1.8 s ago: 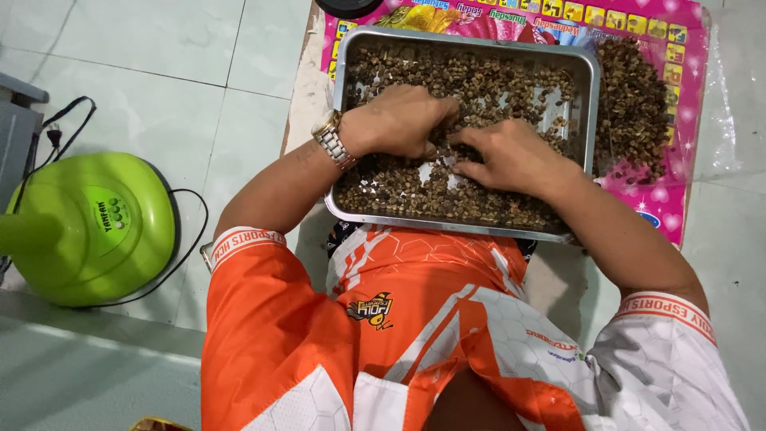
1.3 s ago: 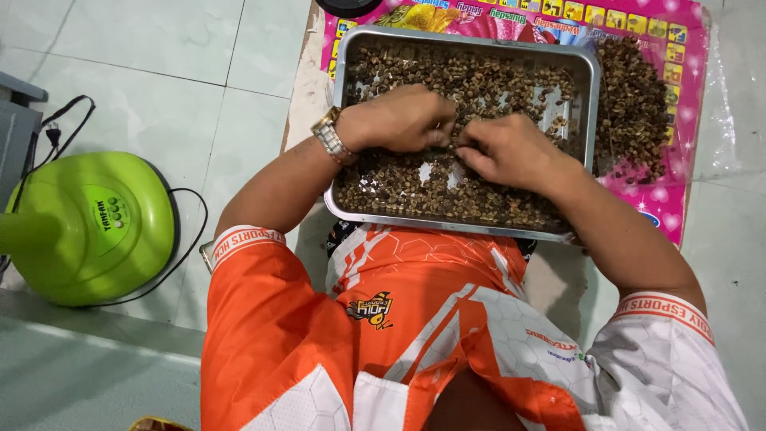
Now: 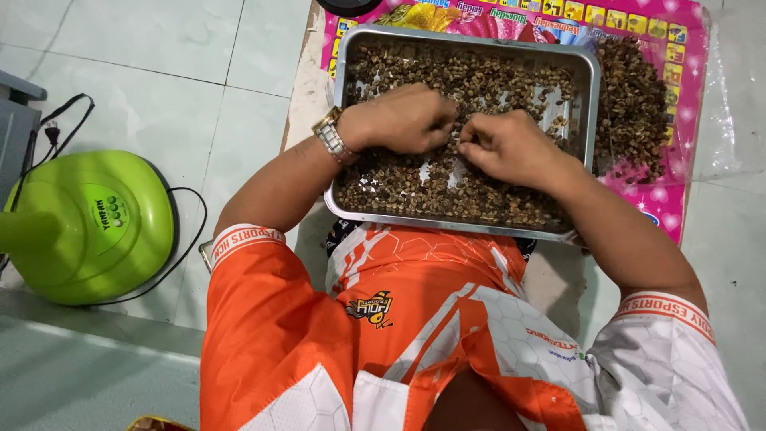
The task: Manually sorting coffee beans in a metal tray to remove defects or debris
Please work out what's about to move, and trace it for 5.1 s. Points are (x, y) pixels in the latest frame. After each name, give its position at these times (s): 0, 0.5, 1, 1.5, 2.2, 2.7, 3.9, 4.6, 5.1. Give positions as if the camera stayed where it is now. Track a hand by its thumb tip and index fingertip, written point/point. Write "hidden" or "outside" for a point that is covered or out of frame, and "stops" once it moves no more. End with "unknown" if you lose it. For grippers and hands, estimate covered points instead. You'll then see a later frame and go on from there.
left hand: (446, 133)/(439, 138) (450, 144)/(446, 144) (434, 156)/(430, 156) (450, 137)/(429, 134) (436, 141)/(432, 146) (436, 133)/(442, 129) (439, 131)/(436, 135) (451, 131)/(438, 131) (435, 157)/(439, 141)
right hand: (469, 150)/(470, 146) (501, 115)/(496, 125) (468, 166)/(469, 159) (481, 139)/(486, 144) (469, 160)/(471, 148) (473, 152)/(474, 146) (481, 118)/(480, 118) (467, 151)/(467, 128) (471, 155)/(477, 149)

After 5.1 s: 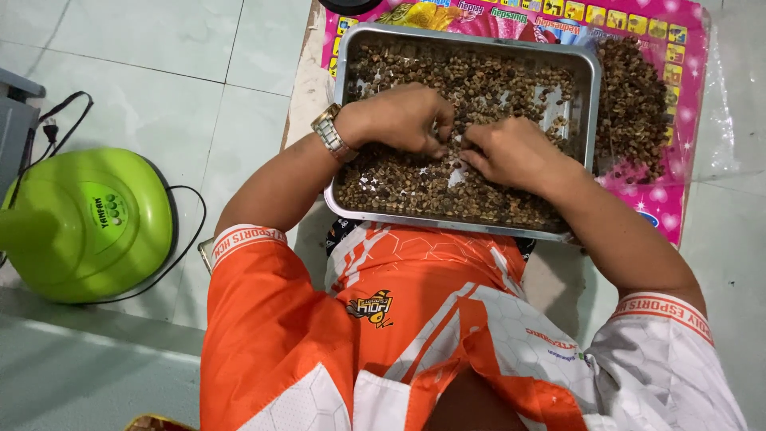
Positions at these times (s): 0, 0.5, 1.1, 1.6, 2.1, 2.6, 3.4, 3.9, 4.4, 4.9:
left hand: (436, 156)/(440, 140) (429, 156)/(423, 157) (446, 136)/(440, 141) (428, 123)/(438, 106) (452, 115)/(441, 119) (475, 92)/(434, 108) (542, 69)/(510, 91) unknown
right hand: (472, 154)/(478, 148) (475, 146)/(476, 144) (482, 135)/(484, 141) (481, 135)/(491, 114) (488, 124)/(491, 132) (523, 72)/(535, 116) (573, 111)/(575, 88) (466, 160)/(470, 127) (483, 154)/(478, 106) (487, 142)/(503, 91)

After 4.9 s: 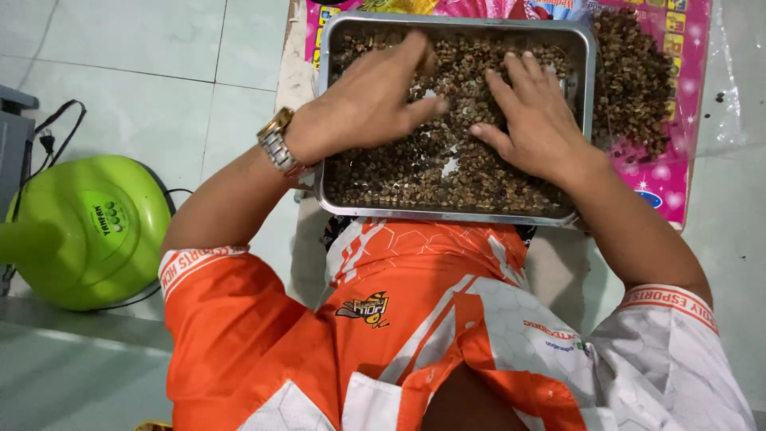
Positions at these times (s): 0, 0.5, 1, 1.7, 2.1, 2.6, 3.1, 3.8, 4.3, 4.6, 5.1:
loose brown coffee beans: (455, 123) (449, 122) (463, 140) (440, 134) stops
left hand: (431, 99)/(419, 59) (436, 95)/(416, 37) (420, 185)/(445, 123) (392, 118)/(394, 101) (391, 146)/(394, 88) (438, 114)/(450, 112) (423, 120)/(447, 93) (424, 118)/(428, 116) (418, 119)/(433, 104) (402, 129)/(419, 113) (416, 111)/(420, 112)
right hand: (478, 128)/(492, 71) (480, 117)/(502, 54) (489, 201)/(480, 117) (462, 131)/(448, 99) (478, 162)/(482, 78) (470, 124)/(457, 100) (467, 117)/(461, 89) (465, 118)/(461, 108) (471, 111)/(460, 98) (457, 147)/(457, 114) (467, 119)/(460, 111)

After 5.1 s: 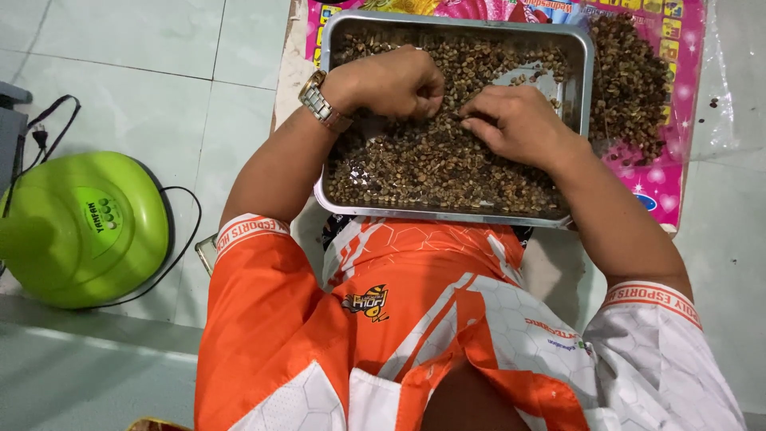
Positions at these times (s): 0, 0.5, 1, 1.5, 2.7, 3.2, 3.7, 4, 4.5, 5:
left hand: (423, 113)/(427, 114) (425, 140)/(436, 126) (436, 122)/(436, 127) (420, 122)/(438, 117) (424, 144)/(434, 134) (437, 130)/(432, 134) (425, 124)/(431, 123) (419, 135)/(426, 131) (437, 125)/(433, 128) (425, 140)/(429, 131)
right hand: (472, 123)/(465, 114) (472, 120)/(463, 114) (483, 112)/(478, 113) (472, 130)/(474, 123) (463, 153)/(463, 124) (473, 126)/(481, 130) (472, 123)/(468, 117) (468, 149)/(470, 144) (476, 133)/(479, 138) (467, 152)/(467, 135)

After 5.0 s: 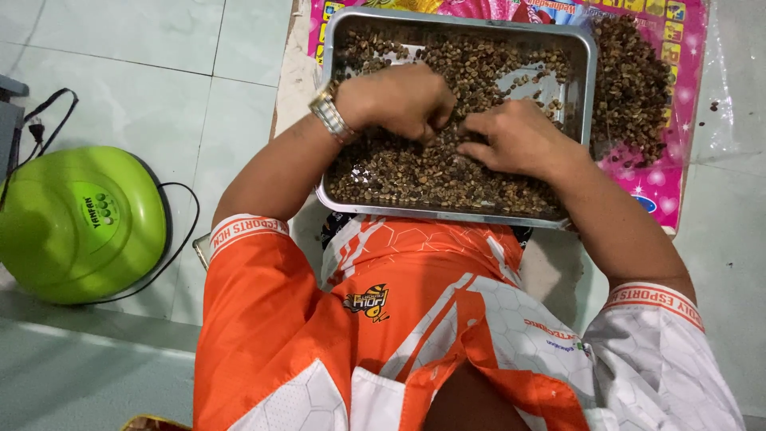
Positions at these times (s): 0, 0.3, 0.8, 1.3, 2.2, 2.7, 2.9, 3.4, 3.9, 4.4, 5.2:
left hand: (426, 140)/(431, 130) (428, 133)/(427, 135) (427, 121)/(445, 104) (443, 81)/(443, 89) (460, 103)/(425, 105) (420, 156)/(426, 144) (416, 150)/(421, 150) (430, 126)/(418, 121) (430, 133)/(442, 118) (427, 130)/(431, 131) (424, 147)/(430, 140)
right hand: (468, 152)/(469, 135) (472, 130)/(479, 132) (475, 124)/(474, 112) (475, 122)/(483, 126) (469, 139)/(476, 136) (463, 157)/(471, 142) (466, 148)/(476, 142) (472, 131)/(479, 125) (499, 103)/(496, 108) (467, 146)/(464, 122) (463, 159)/(472, 145)

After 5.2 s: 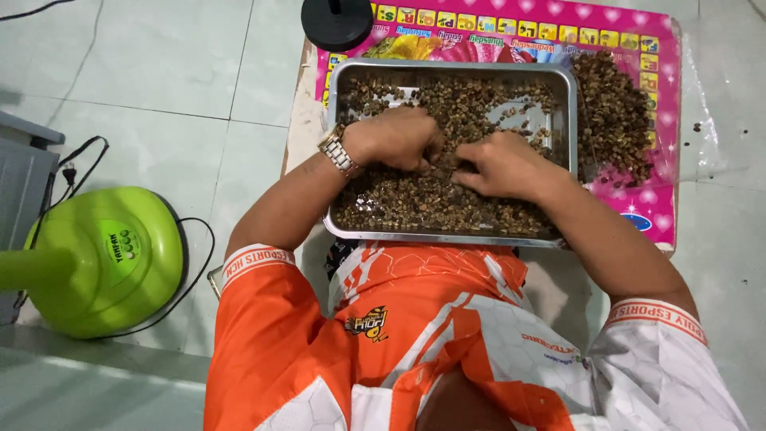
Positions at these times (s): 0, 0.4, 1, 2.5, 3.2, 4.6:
left hand: (422, 171)/(427, 164) (440, 143)/(425, 143) (430, 167)/(431, 154) (439, 164)/(447, 152) (450, 127)/(432, 133) (432, 114)/(428, 122)
right hand: (459, 181)/(467, 167) (466, 163)/(470, 162) (482, 135)/(479, 139) (459, 173)/(457, 166) (461, 171)/(465, 162) (463, 162)/(462, 148)

